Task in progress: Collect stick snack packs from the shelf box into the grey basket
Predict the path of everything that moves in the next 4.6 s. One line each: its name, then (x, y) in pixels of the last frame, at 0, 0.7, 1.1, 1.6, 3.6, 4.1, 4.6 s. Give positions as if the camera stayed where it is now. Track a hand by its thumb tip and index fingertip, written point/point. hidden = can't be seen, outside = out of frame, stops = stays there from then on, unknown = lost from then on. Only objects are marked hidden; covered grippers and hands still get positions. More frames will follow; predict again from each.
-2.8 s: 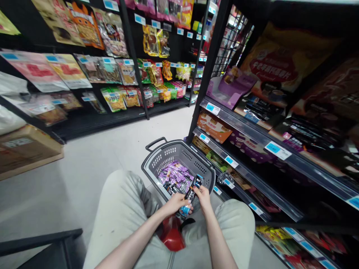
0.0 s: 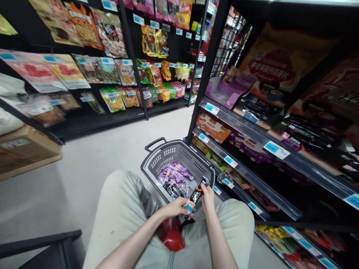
bunch of black and blue stick packs: hidden hidden hidden hidden hidden (273, 97) (254, 104)
left hand: (192, 215)/(193, 211) (192, 201)/(193, 199) (190, 200)/(190, 199) (190, 201)/(190, 202) unknown
right hand: (202, 183)/(201, 186) (207, 182)/(206, 183) (207, 182)/(206, 182) (189, 192)/(190, 192) (255, 114)/(256, 112) (266, 103)/(265, 105) (260, 105)/(260, 107)

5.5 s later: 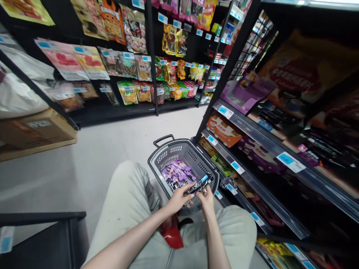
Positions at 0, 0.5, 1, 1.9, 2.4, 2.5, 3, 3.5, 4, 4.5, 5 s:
bunch of black and blue stick packs: (198, 185) (199, 188) (197, 189) (194, 191) (190, 193) (190, 193) (191, 191) (189, 193) (185, 205) (188, 205) (186, 193)
left hand: (194, 196)/(195, 184) (195, 196)/(194, 194) (194, 194)/(191, 198) (192, 194)/(193, 192) (192, 195)/(195, 189) (192, 196)/(195, 192) (189, 190)/(190, 192) (190, 193)/(192, 193) (193, 195)/(191, 194) (193, 198)/(190, 198) (186, 184)/(185, 183)
right hand: (197, 192)/(201, 185) (200, 190)/(203, 185) (198, 190)/(204, 183) (200, 190)/(204, 179) (198, 192)/(196, 188) (199, 192)/(196, 189) (199, 190)/(201, 180) (196, 192)/(196, 184) (197, 190)/(197, 185) (192, 192)/(195, 184) (186, 197)/(186, 198)

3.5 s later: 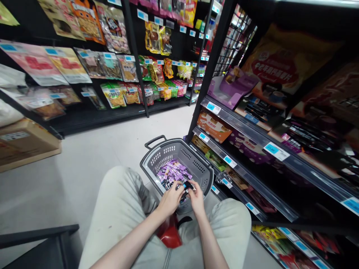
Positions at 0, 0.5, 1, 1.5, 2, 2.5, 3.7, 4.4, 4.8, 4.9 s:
bunch of black and blue stick packs: (182, 191) (179, 204) (182, 204) (180, 192) (180, 192) (180, 191) (180, 184) (185, 180) (179, 182) (179, 182)
left hand: (183, 192)/(186, 191) (187, 193)/(184, 192) (186, 196)/(184, 197) (179, 183)/(178, 183) (184, 190)/(181, 188) (183, 188)/(178, 189) unknown
right hand: (189, 189)/(189, 182) (190, 187)/(190, 183) (186, 190)/(188, 182) (179, 196)/(180, 197) (182, 195)/(181, 196) (182, 196)/(181, 199) (182, 196)/(181, 198) (186, 191)/(185, 188) (179, 196)/(179, 194) (178, 197)/(179, 194)

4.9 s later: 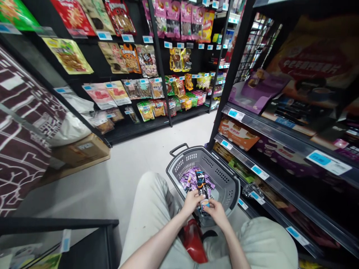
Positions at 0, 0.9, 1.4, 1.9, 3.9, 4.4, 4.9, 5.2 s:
bunch of black and blue stick packs: (203, 191) (202, 200) (205, 194) (207, 191) hidden hidden hidden hidden
bunch of black and blue stick packs: hidden hidden hidden hidden hidden (311, 88) (325, 104) (227, 182)
left hand: (206, 196)/(203, 197) (201, 191)/(200, 190) (194, 187)/(192, 188) (195, 186)/(194, 187) unknown
right hand: (202, 207)/(203, 204) (206, 215)/(204, 213) (218, 198)/(218, 199) (225, 193)/(224, 198) (298, 111)/(292, 109) (305, 105)/(298, 102) (334, 113)/(336, 104) (232, 186)/(235, 182)

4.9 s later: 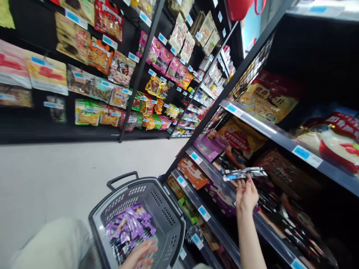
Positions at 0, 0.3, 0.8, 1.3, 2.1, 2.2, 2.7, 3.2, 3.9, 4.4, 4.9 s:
bunch of black and blue stick packs: (244, 173) (179, 232) (167, 253) (165, 263) (162, 267) (163, 268) outside outside outside outside outside
right hand: (247, 181)/(248, 174) (184, 238)/(186, 231) (185, 253)/(188, 243) (180, 253)/(181, 246) (163, 259)/(164, 254) (166, 256)/(164, 254) (178, 250)/(175, 252) (182, 248)/(179, 251) (185, 246)/(181, 249) (178, 249)/(172, 252) (172, 253)/(170, 250)

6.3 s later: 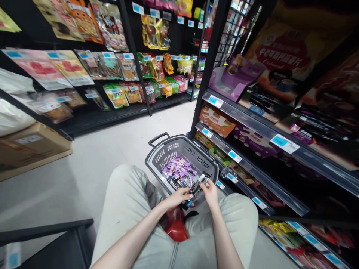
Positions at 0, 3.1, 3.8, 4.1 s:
bunch of black and blue stick packs: (196, 190) (183, 174) (179, 180) (178, 186)
left hand: (194, 196)/(195, 194) (187, 181)/(189, 181) (181, 177)/(180, 179) unknown
right hand: (200, 183)/(200, 180) (190, 188)/(190, 182) (187, 189)/(188, 192) (190, 192)/(193, 195)

